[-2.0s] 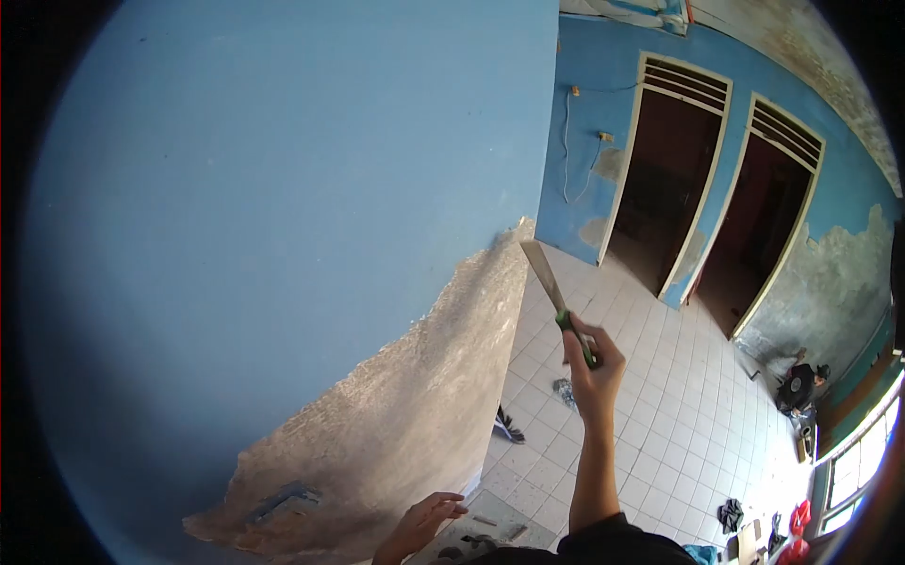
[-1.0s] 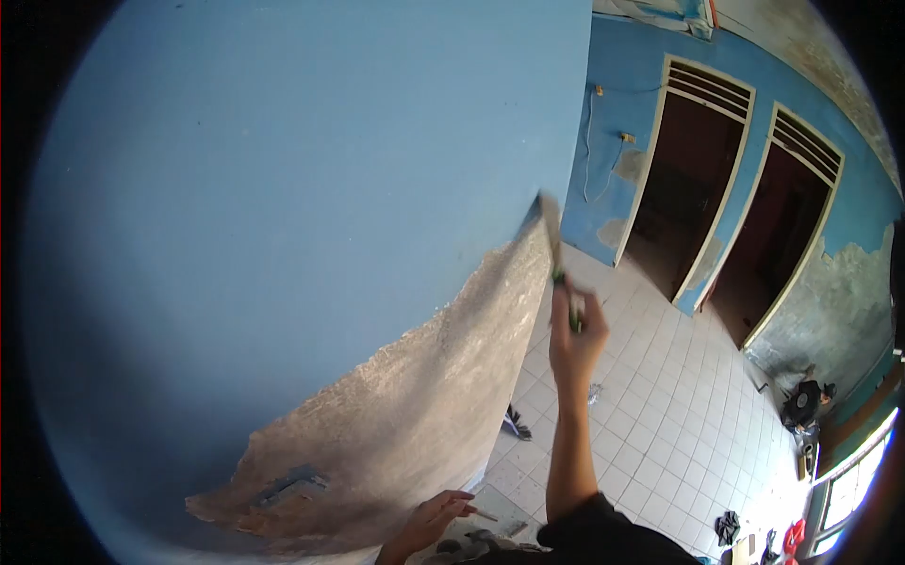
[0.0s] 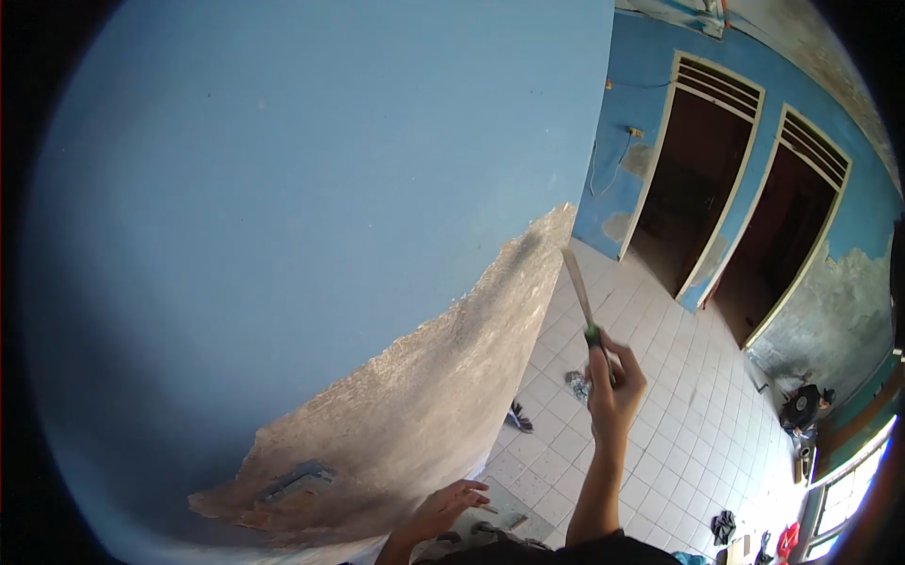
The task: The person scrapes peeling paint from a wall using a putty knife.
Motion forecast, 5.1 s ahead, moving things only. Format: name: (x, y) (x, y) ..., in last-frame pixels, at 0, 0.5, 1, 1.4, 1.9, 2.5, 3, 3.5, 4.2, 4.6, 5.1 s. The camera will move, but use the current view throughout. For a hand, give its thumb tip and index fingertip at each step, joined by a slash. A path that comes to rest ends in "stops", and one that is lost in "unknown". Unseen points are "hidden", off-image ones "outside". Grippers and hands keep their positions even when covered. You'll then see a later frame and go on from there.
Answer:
putty knife with green and black handle: (588, 318) (574, 333) (543, 294) (540, 309) (558, 292) (571, 361) (569, 485) (565, 532) (541, 495) (611, 369) (618, 277)
left hand: (476, 497)/(485, 489) (462, 509)/(472, 500) (452, 504)/(462, 499) (449, 502)/(460, 497) (447, 507)/(458, 501) (473, 535)/(485, 529) (440, 527)/(447, 521) outside outside (454, 514)/(459, 502) (461, 486)/(459, 477)
right hand: (594, 354)/(595, 339) (580, 354)/(581, 338) (558, 317)/(563, 302) (565, 331)/(570, 318) (567, 333)/(570, 317) (571, 397)/(575, 381) outside (563, 542)/(573, 539) (546, 505)/(552, 498) (658, 388)/(645, 387) (725, 263)/(701, 284)

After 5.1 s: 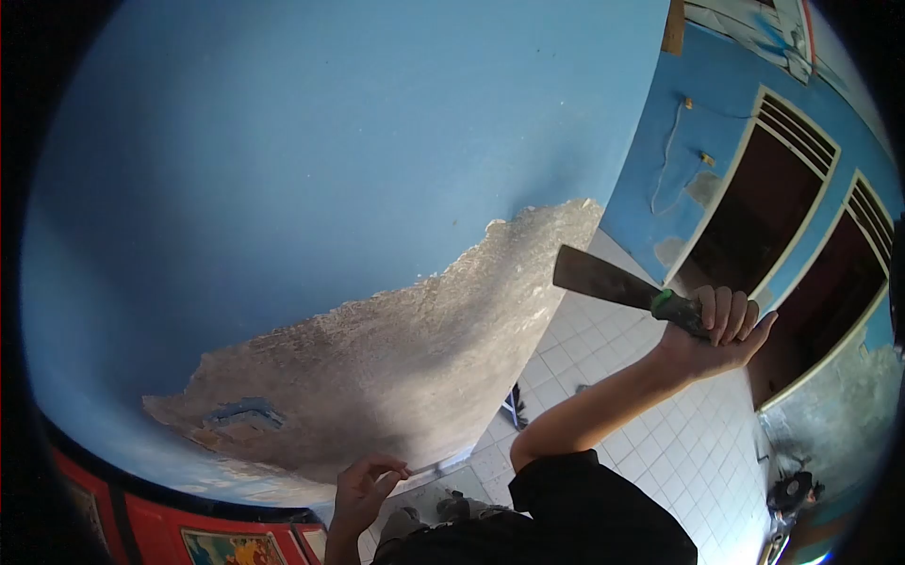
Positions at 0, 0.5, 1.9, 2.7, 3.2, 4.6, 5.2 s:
putty knife with green and black handle: (641, 294) (650, 265) (460, 421) (402, 480) (421, 478) (450, 468) (435, 491)
left hand: (396, 477)/(398, 466) (400, 477)/(402, 466) (395, 518)/(388, 508) (361, 539)/(349, 527) (433, 521)/(428, 493) (353, 515)/(349, 506) (347, 522)/(342, 516)
right hand: (773, 312)/(738, 331) (762, 291)/(732, 317) (507, 371)/(525, 403) (387, 493)/(404, 493) (412, 482)/(427, 485) (438, 492)/(442, 491) (427, 512)/(428, 512)

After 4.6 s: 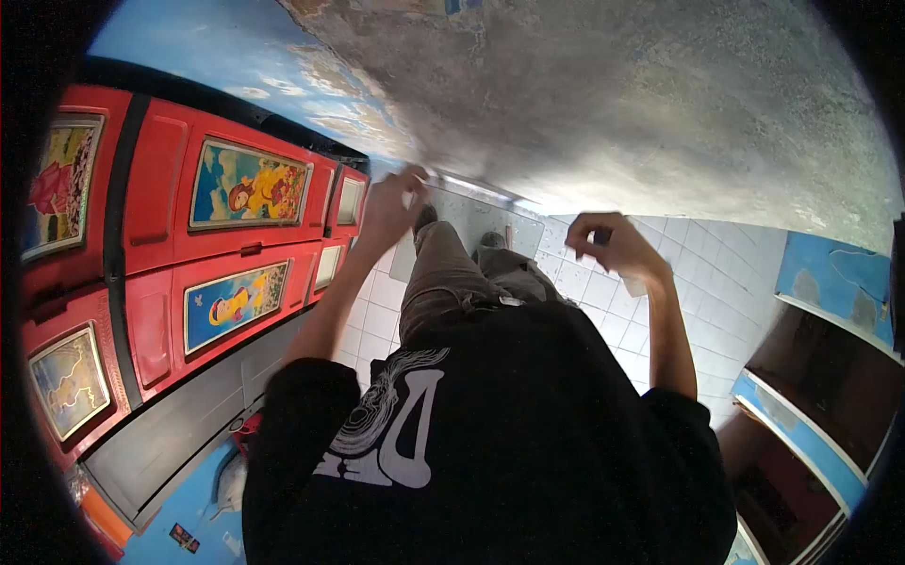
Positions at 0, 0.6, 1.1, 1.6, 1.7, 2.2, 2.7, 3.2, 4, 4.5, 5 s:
putty knife with green and black handle: (605, 240) (572, 251) (639, 234) (731, 235) (744, 227) (807, 184) (865, 187) hidden (883, 187) hidden hidden
left hand: (432, 196)/(436, 183) (405, 196)/(404, 186) (656, 222)/(666, 247) (760, 256)/(729, 288) (769, 242)/(744, 276) (830, 183)/(801, 219) (881, 200)/(851, 227) unknown
right hand: (565, 253)/(569, 254) (537, 267)/(536, 266) (538, 342)/(582, 334) (691, 283)/(644, 237) (710, 272)/(668, 221) (800, 228)/(781, 173) (844, 244)/(831, 178) (881, 254)/(868, 187) (872, 249)/(844, 182) unknown

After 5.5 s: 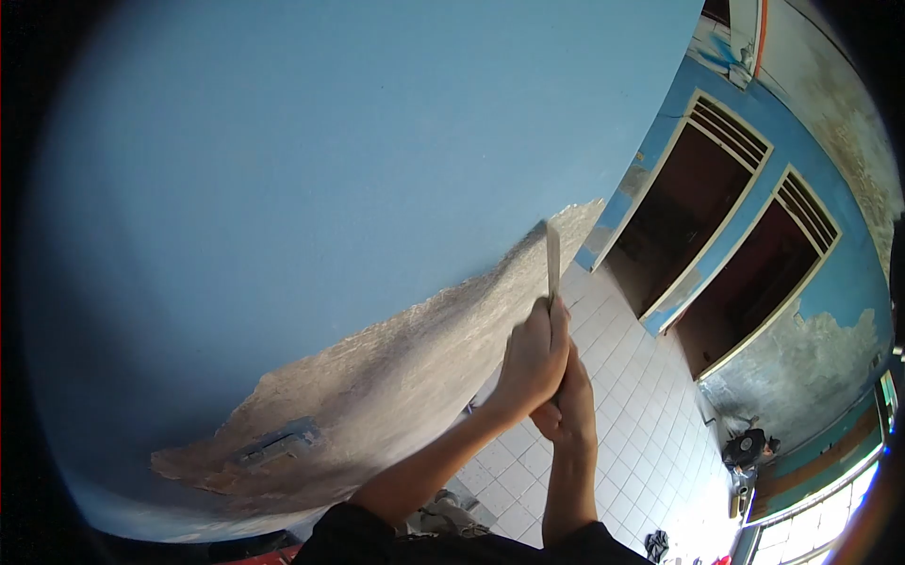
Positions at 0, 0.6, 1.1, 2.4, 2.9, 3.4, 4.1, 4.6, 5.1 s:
putty knife with green and black handle: (553, 294) (529, 343) (560, 282) (561, 290) (560, 305) (566, 320) (608, 264) (597, 294) (597, 260)
left hand: (558, 308)/(560, 325) (540, 338)/(551, 354) (566, 291)/(572, 317) (574, 289)/(583, 309) (572, 304)/(581, 325) (577, 305)/(586, 327) (613, 262)/(609, 281) (605, 282)/(604, 303) (607, 255)/(606, 280)
right hand: (568, 342)/(536, 333) (554, 388)/(521, 385) (574, 344)/(539, 354) (584, 341)/(553, 330) (579, 343)/(555, 332) (589, 345)/(565, 344) (615, 302)/(599, 315) (610, 313)/(594, 325) (611, 296)/(595, 310)

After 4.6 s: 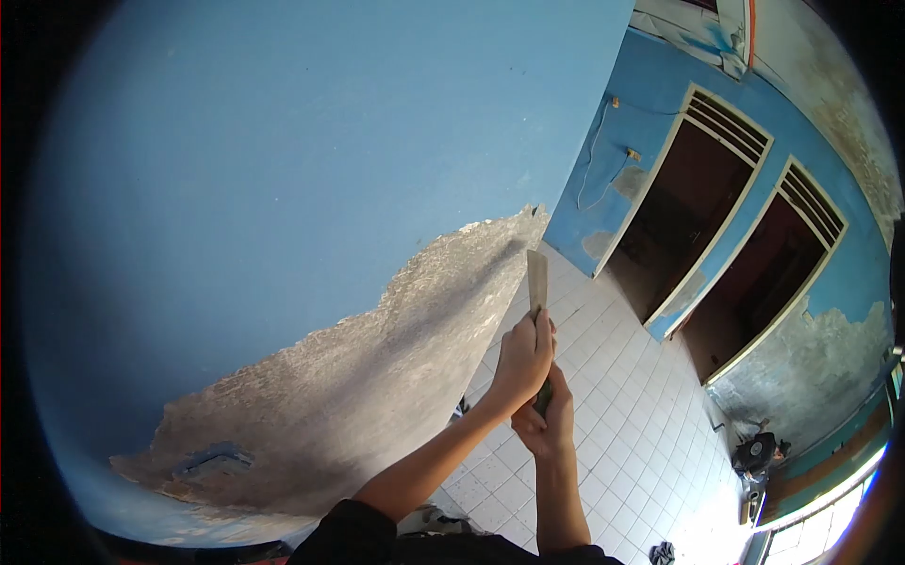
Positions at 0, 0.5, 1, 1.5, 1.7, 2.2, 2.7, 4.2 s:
putty knife with green and black handle: (539, 319) (537, 280) (553, 272) (557, 279) (550, 313) (549, 279) (552, 272) (534, 338)
left hand: (547, 305)/(551, 329) (549, 273)/(551, 303) (567, 273)/(567, 293) (563, 281)/(562, 300) (559, 299)/(558, 322) (563, 272)/(560, 295) (559, 271)/(559, 299) (548, 327)/(553, 352)
right hand: (556, 341)/(530, 357) (555, 321)/(531, 340) (573, 311)/(551, 315) (573, 329)/(553, 329) (566, 341)/(544, 341) (564, 314)/(542, 317) (564, 315)/(556, 342) (556, 365)/(527, 368)

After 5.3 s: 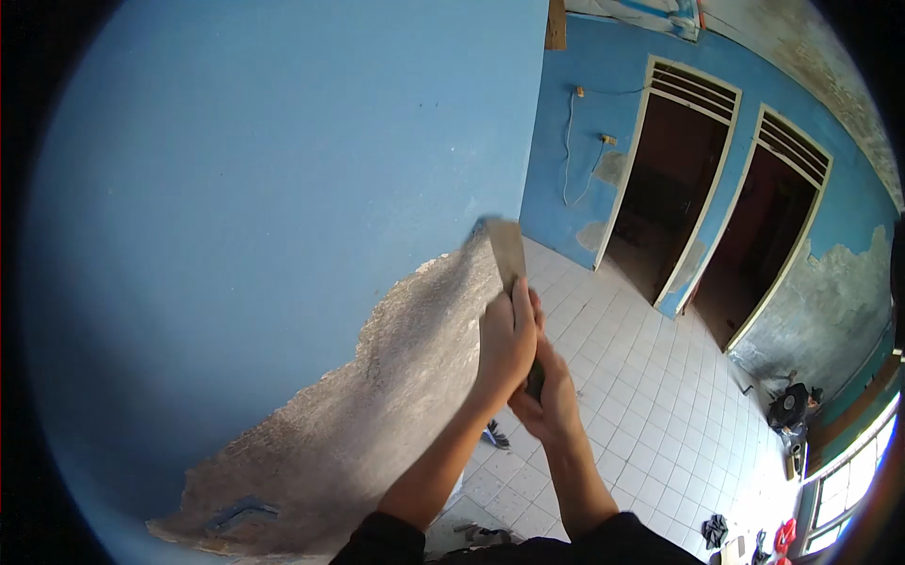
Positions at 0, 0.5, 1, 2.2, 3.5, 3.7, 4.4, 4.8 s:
putty knife with green and black handle: (516, 291) (505, 340) (490, 339) (483, 337) (484, 419) (509, 486) (401, 474) (399, 417)
left hand: (526, 286)/(537, 314) (512, 330)/(526, 352) (499, 322)/(512, 348) (493, 318)/(510, 347) (487, 406)/(491, 422) (442, 479)/(437, 476) (394, 475)/(424, 464) (393, 417)/(422, 430)
right hand: (542, 334)/(508, 346) (528, 375)/(500, 367) (516, 368)/(491, 381) (517, 366)/(487, 383) (500, 440)/(488, 450) (505, 496)/(513, 480) (418, 512)/(399, 510) (419, 458)/(396, 447)

